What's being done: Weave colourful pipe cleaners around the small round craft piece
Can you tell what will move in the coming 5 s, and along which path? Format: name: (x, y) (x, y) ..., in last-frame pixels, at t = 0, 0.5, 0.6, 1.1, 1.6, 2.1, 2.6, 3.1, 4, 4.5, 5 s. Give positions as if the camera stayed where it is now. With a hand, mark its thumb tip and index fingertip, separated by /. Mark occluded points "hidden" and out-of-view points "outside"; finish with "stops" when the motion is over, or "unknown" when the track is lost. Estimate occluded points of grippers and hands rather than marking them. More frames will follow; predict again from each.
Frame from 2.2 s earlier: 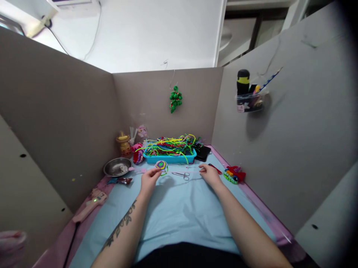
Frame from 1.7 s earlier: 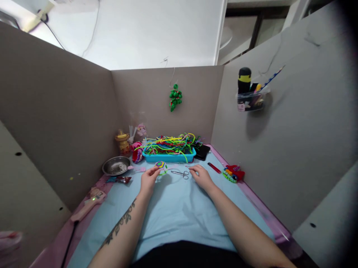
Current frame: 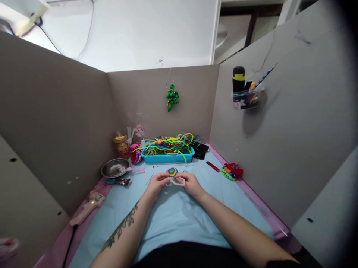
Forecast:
pale pink pipe cleaner: (177, 184) (176, 178) (176, 177) (177, 173) (177, 169) (178, 169) (178, 175) (165, 188) (176, 191) (183, 190) (182, 186)
right hand: (176, 179)/(174, 180) (175, 182)/(177, 169) (174, 186)/(178, 165) (172, 186)/(183, 162) (180, 178)/(186, 163) (185, 176)/(188, 166) (177, 181)/(173, 180) (169, 204)/(162, 208) (177, 178)/(175, 179) (178, 176)/(179, 176) (178, 176)/(178, 175)

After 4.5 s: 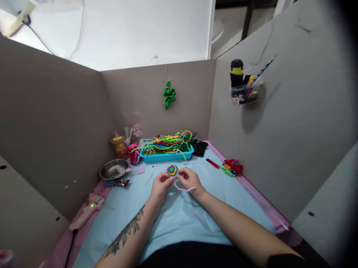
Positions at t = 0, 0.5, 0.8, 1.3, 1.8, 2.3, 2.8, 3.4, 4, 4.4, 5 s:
round multicoloured woven craft piece: (172, 170) (172, 171) (172, 170) (172, 171) (168, 168) (162, 169) (172, 168) (174, 170) stops
pale pink pipe cleaner: (183, 189) (182, 185) (182, 184) (185, 177) (180, 174) (181, 169) (179, 175) (181, 166) (178, 164) (179, 162) (178, 165)
left hand: (174, 178)/(170, 178) (174, 177)/(169, 178) (174, 178)/(169, 179) (174, 177)/(169, 179) (172, 176)/(167, 177) (165, 172)/(161, 175) (174, 177)/(170, 176) (176, 179)/(172, 180) (174, 177)/(171, 175) (176, 179)/(172, 176) (173, 175)/(168, 168)
right hand: (178, 175)/(178, 175) (178, 175)/(178, 174) (178, 174)/(178, 174) (176, 177)/(175, 177) (176, 179)/(174, 174) (186, 166)/(186, 166) (175, 175)/(175, 175) (177, 172)/(176, 174) (178, 173)/(179, 172) (179, 171)/(180, 177) (178, 173)/(179, 172)

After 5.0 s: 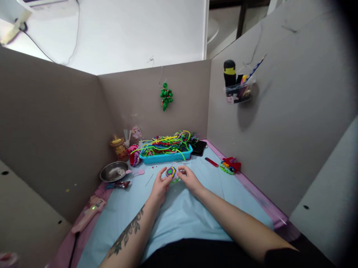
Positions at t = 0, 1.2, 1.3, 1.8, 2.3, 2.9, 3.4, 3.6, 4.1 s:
pale pink pipe cleaner: (177, 165) (178, 159) (179, 161) (184, 161) (179, 163) (175, 157) (177, 168) (175, 171) (176, 171)
left hand: (172, 175)/(168, 168) (173, 175)/(169, 170) (171, 174)/(167, 169) (174, 175)/(169, 171) (174, 176)/(167, 169) (175, 178)/(170, 168) (173, 177)/(170, 172) (167, 173)/(165, 168) (165, 173)/(163, 167)

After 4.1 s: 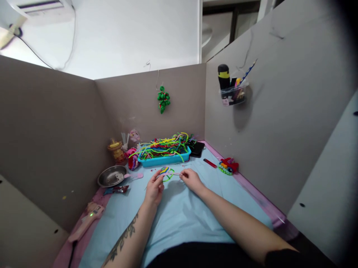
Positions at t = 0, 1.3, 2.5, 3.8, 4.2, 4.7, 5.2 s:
round multicoloured woven craft piece: (164, 170) (171, 175) (168, 174) (168, 173) (171, 173) (167, 173) (170, 174)
pale pink pipe cleaner: (175, 174) (175, 180) (174, 178) (174, 178) (174, 182) (173, 178) (171, 180)
left hand: (164, 176)/(161, 171) (170, 179)/(168, 174) (168, 178)/(166, 173) (168, 177)/(166, 172) (170, 178)/(169, 173) (167, 177)/(165, 172) (171, 179)/(169, 174)
right hand: (181, 176)/(181, 177) (177, 176)/(175, 177) (175, 184)/(173, 177) (179, 175)/(177, 176) (176, 176)/(176, 178) (176, 180)/(174, 175) (169, 189)/(166, 188)

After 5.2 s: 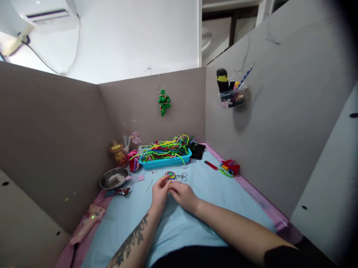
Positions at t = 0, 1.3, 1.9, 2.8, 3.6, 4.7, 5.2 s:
pale pink pipe cleaner: (172, 182) (176, 192) (178, 191) (182, 191) (183, 189) (184, 169) (182, 171)
right hand: (170, 191)/(167, 190) (176, 180)/(175, 182) (177, 179)/(178, 181) (176, 177)/(177, 180) (176, 178)/(177, 182) (190, 167)/(191, 167) (180, 178)/(180, 167)

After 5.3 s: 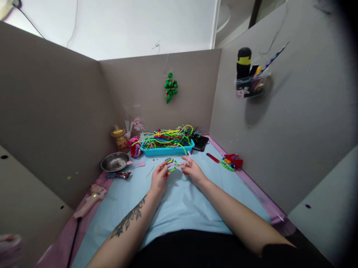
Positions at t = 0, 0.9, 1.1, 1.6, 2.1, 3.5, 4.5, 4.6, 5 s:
round multicoloured woven craft piece: (169, 162) (175, 162) (174, 163) (175, 165) (177, 165) (171, 163) (173, 162) stops
pale pink pipe cleaner: (185, 160) (176, 153) (181, 154) (187, 155) (186, 160) (182, 164) (182, 167) (183, 166) (184, 160)
left hand: (169, 166)/(168, 163) (176, 170)/(173, 165) (174, 168)/(172, 165) (173, 169)/(172, 166) (176, 172)/(175, 169) (172, 169)/(172, 166) (175, 170)/(175, 164) (176, 171)/(176, 162) (180, 177)/(179, 162)
right hand: (180, 168)/(180, 159) (179, 167)/(180, 170) (180, 165)/(180, 167) (183, 168)/(183, 166) (183, 164)/(185, 165) (177, 169)/(183, 171) (177, 169)/(181, 165) (179, 167)/(185, 164) (177, 169)/(178, 168)

